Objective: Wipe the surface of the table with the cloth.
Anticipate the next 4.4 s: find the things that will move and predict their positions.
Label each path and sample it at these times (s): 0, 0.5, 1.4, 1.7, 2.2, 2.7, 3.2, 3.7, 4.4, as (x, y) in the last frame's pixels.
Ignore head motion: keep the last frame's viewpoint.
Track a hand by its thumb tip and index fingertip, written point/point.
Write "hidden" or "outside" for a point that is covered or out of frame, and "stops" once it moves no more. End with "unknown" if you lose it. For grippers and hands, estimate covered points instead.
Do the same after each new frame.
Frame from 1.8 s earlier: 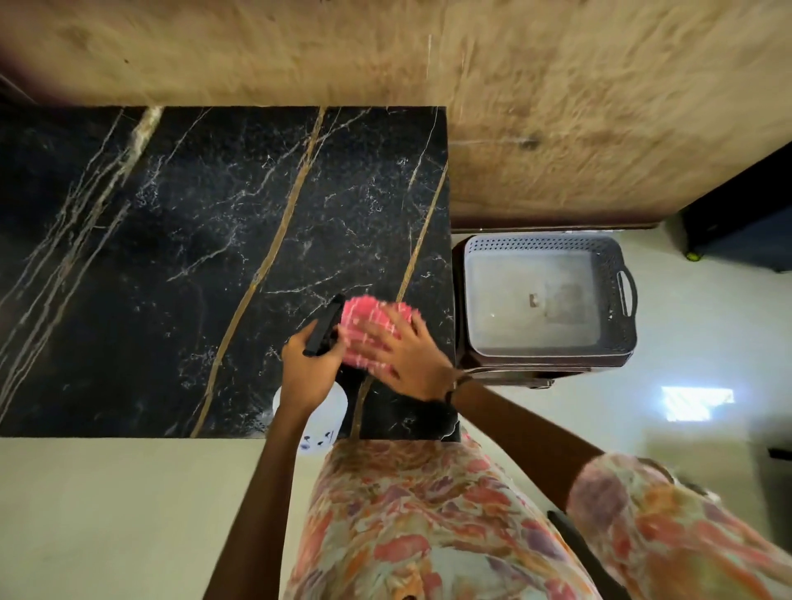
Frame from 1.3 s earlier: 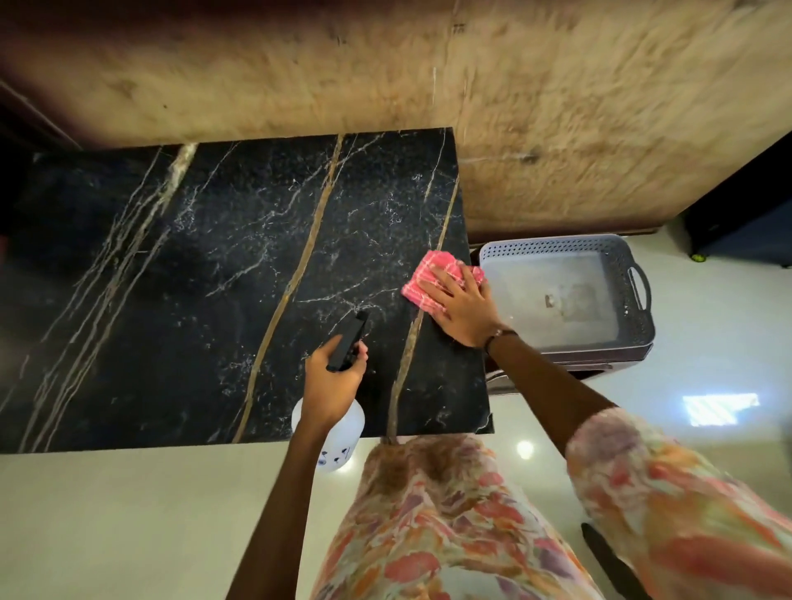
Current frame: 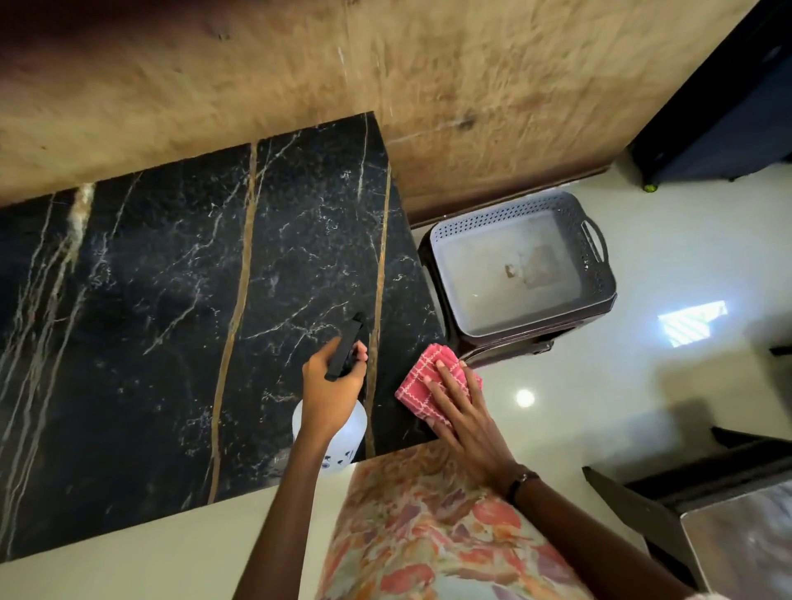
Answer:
pink checked cloth: (432, 382) (401, 237) (373, 136) (389, 184) (363, 110) (358, 118) (183, 163) (180, 165) (41, 201)
white spray bottle with black trigger: (334, 417) (391, 318) (394, 244) (388, 239) (356, 239) (227, 262) (109, 267) (41, 271) outside
left hand: (361, 361)/(369, 355) (400, 275)/(406, 269) (397, 207)/(401, 202) (387, 204)/(397, 195) (356, 199)/(364, 191) (237, 216)/(242, 207) (123, 224)/(123, 211) (45, 228)/(45, 218) outside
right hand: (434, 411)/(428, 372) (400, 261)/(410, 231) (360, 156)/(381, 126) (379, 204)/(394, 170) (351, 132)/(355, 103) (333, 132)/(338, 108) (156, 179)/(157, 157) (153, 181)/(163, 164) (19, 220)/(16, 197)

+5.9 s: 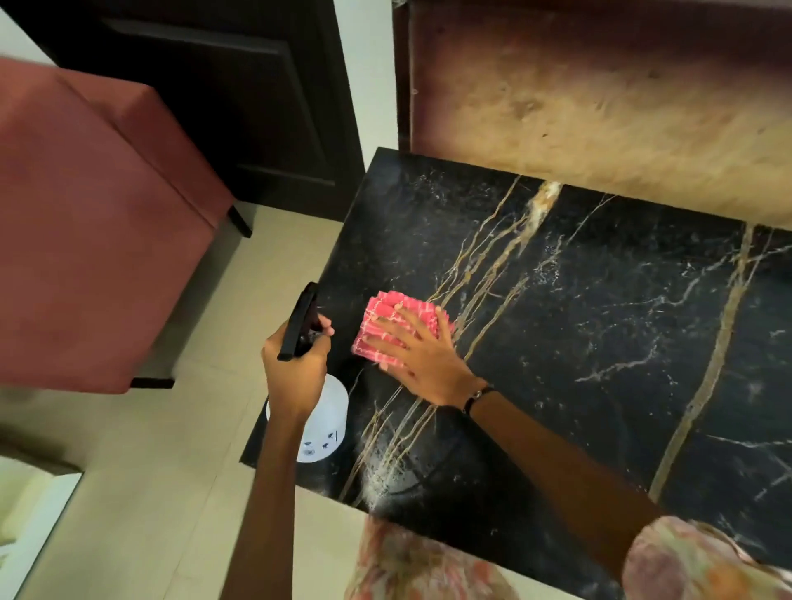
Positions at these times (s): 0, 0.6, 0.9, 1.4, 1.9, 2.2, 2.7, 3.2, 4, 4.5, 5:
pink checked cloth: (398, 327) (355, 191) (375, 166) (311, 324) (279, 405) (263, 427) (373, 470) (291, 450) (528, 531) outside outside
white spray bottle with black trigger: (312, 402) (222, 334) (219, 337) (199, 384) (165, 480) (165, 555) outside outside outside outside outside
left hand: (323, 337)/(331, 326) (253, 287)/(257, 280) (250, 293)/(255, 290) (225, 348)/(234, 339) (199, 439)/(203, 422) (189, 503)/(193, 487) (248, 548)/(252, 533) (274, 595)/(278, 589) outside outside outside
right hand: (386, 364)/(370, 337) (337, 213)/(342, 198) (349, 194)/(370, 185) (277, 363)/(292, 350) (230, 461)/(246, 438) (228, 482)/(244, 457) (404, 526)/(367, 510) (325, 494)/(277, 489) (565, 587)/(514, 585) outside outside

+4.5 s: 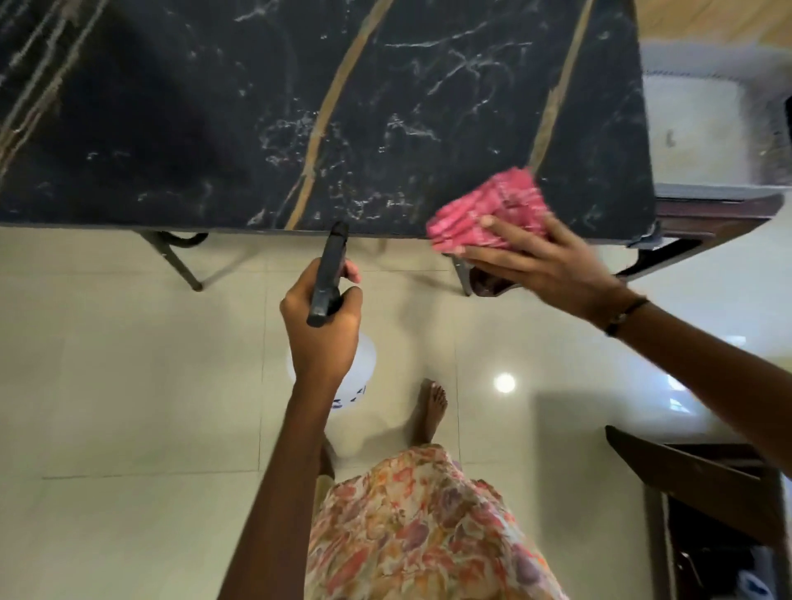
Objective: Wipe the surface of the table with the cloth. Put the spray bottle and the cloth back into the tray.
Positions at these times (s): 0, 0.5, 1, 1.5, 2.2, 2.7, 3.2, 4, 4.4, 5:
pink checked cloth: (490, 216) (588, 227) (541, 183) (336, 154) outside outside outside stops
white spray bottle with black trigger: (334, 356) (406, 332) (360, 336) (172, 290) outside outside outside outside outside outside
left hand: (349, 292)/(359, 277) (425, 274)/(444, 256) (373, 261)/(385, 240) (129, 178)/(127, 148) outside outside outside outside outside outside
right hand: (521, 252)/(466, 249) (615, 257)/(580, 242) (545, 224)/(521, 185) (353, 165)/(332, 135) outside outside outside outside outside outside

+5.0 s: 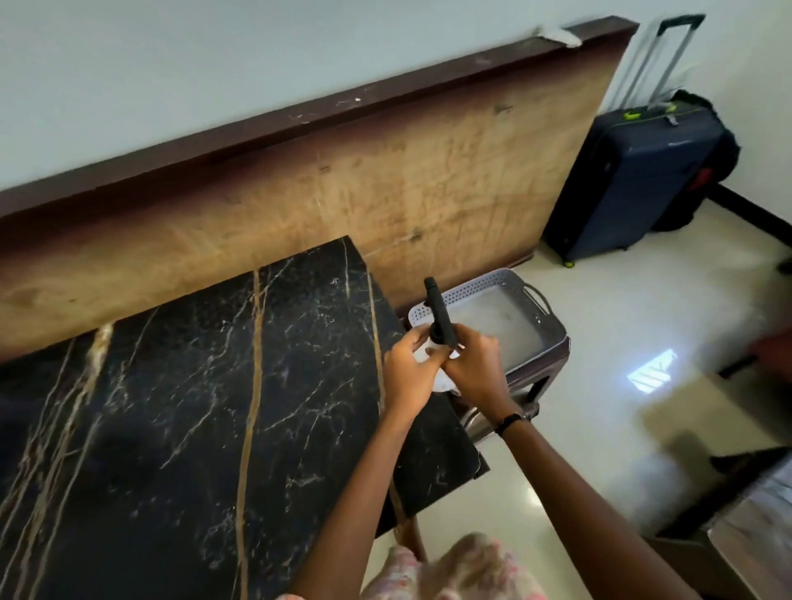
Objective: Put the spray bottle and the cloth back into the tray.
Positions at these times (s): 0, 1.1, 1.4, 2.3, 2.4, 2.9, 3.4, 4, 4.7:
pink checked cloth: outside outside outside outside outside outside (99, 538) (450, 348) (509, 310)
white spray bottle with black trigger: (436, 361) (459, 338) stops
left hand: (448, 346)/(439, 325) (459, 337)/(442, 333) (452, 325)/(442, 316) outside outside outside (72, 547)/(47, 545) (438, 352)/(417, 346) (492, 325)/(482, 320)
right hand: (434, 351)/(433, 335) (462, 344)/(465, 330) (494, 301)/(486, 289) outside outside outside (124, 528)/(148, 504) (460, 349)/(460, 325) (519, 308)/(518, 296)

